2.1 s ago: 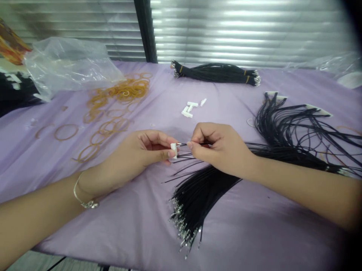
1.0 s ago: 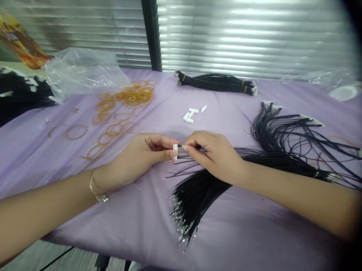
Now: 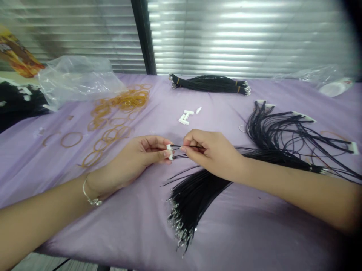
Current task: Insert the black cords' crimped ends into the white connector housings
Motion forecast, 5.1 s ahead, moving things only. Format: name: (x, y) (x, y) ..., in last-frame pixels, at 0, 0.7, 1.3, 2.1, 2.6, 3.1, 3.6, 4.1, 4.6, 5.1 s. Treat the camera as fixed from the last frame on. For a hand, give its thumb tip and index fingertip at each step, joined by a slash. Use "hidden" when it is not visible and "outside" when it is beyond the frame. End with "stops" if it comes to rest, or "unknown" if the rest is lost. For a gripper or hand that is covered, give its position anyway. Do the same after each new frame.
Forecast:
black cord with crimped ends: hidden hidden hidden (170, 168) (173, 166) (175, 163) (178, 161) (177, 161) (175, 161) (173, 160)
left hand: (175, 154)/(174, 147) (176, 154)/(175, 149) (172, 148)/(175, 142) (174, 156)/(178, 142) (173, 156)/(182, 143) (171, 154)/(172, 153) (173, 157)/(173, 158) (172, 160)/(177, 159) (172, 159)/(177, 161) (171, 160)/(175, 155)
right hand: (185, 151)/(187, 150) (182, 149)/(185, 151) (183, 172)/(179, 162) (180, 169)/(179, 171) (178, 166)/(178, 168) (178, 164)/(180, 167) (184, 161)/(196, 170) (181, 160)/(185, 161) (181, 161)/(184, 163) (174, 158)/(178, 162)

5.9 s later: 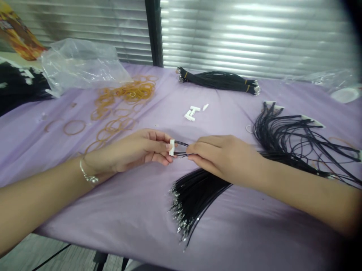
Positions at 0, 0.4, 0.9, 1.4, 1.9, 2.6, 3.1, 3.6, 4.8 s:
black cord with crimped ends: hidden (183, 164) (181, 157) (179, 158) (178, 158) (181, 158) (178, 157) (179, 159) hidden
left hand: (174, 151)/(178, 149) (174, 151)/(176, 150) (177, 153)/(180, 147) (175, 153)/(178, 150) (178, 154)/(179, 150) (177, 153)/(179, 149) (177, 153)/(179, 150) (177, 154)/(179, 152) (181, 155)/(185, 158)
right hand: (193, 157)/(189, 155) (193, 164)/(189, 165) (185, 160)/(190, 168) (183, 159)/(188, 167) (181, 160)/(183, 166) (192, 162)/(190, 166) (186, 158)/(191, 164) (184, 161)/(186, 163) (188, 166)/(190, 173)

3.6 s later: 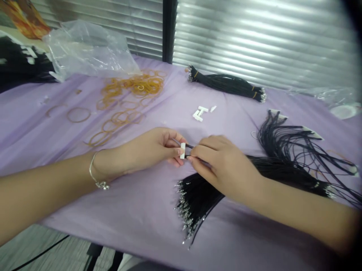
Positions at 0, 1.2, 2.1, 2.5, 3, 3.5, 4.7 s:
black cord with crimped ends: hidden (189, 164) (193, 148) (193, 147) (191, 150) (188, 149) hidden
left hand: (186, 151)/(188, 149) (190, 152)/(193, 156) (190, 151)/(190, 156) (189, 151)/(189, 157) (191, 158)/(192, 162) (189, 156)/(187, 161) (189, 142)/(191, 151)
right hand: (194, 158)/(194, 161) (197, 164)/(197, 171) (201, 151)/(202, 156) (199, 149)/(200, 155) (197, 153)/(198, 158) (195, 151)/(194, 156) (192, 156)/(192, 139)

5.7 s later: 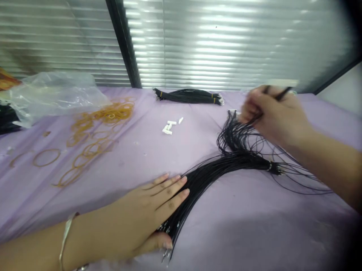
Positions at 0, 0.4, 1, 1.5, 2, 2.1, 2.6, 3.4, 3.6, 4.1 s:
white connector housing: (263, 130) (296, 119) hidden hidden hidden hidden hidden hidden hidden hidden
white connector housing: hidden hidden (163, 129) (159, 170) (150, 165) (154, 172) (153, 172) (151, 168) (152, 170) (150, 166)
black cord with crimped ends: hidden hidden hidden hidden hidden hidden hidden (162, 180) (162, 177) (164, 171)
left hand: (171, 246)/(192, 199) (177, 242)/(187, 199) (151, 160)/(151, 171) (158, 174)/(158, 169) (154, 169)/(154, 161) (157, 175)/(159, 168) (159, 174)/(162, 172) (157, 170)/(160, 161) (158, 171)/(162, 164) (155, 167)/(158, 164)

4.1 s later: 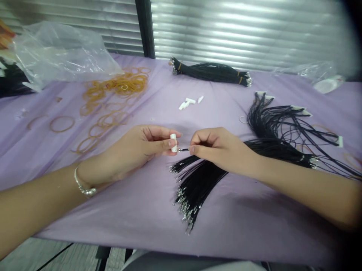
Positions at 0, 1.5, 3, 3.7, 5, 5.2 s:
left hand: (180, 143)/(181, 141) (182, 148)/(183, 143) (183, 153)/(183, 150) stops
right hand: (191, 150)/(196, 157) (195, 157)/(200, 158) (193, 157)/(195, 159) (191, 153)/(194, 159) (190, 154)/(194, 159) (188, 154)/(189, 160)

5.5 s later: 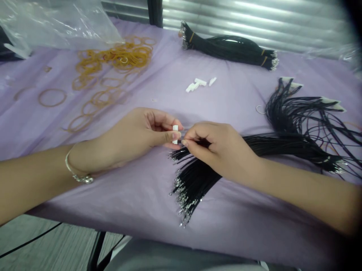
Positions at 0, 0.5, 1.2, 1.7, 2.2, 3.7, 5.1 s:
white connector housing: (175, 135) (172, 123) (172, 122) (175, 123) (176, 125) (177, 128) (177, 130)
black cord with crimped ends: (180, 142) (183, 131) (183, 128) (184, 132) (186, 136) (186, 138) (185, 139)
black cord with crimped ends: hidden hidden hidden (188, 139) (189, 128) (188, 124) (186, 130)
left hand: (185, 142)/(187, 142) (182, 123)/(179, 122) (182, 123)/(179, 121) (181, 126)/(179, 120) (182, 128)/(184, 124) (184, 130)/(186, 124) (183, 134)/(182, 127)
right hand: (188, 143)/(189, 150) (189, 153)/(188, 156) (196, 152)/(193, 157) (193, 141)/(191, 145) (193, 130)/(196, 138) (193, 124)/(193, 136) (193, 134)/(197, 141)

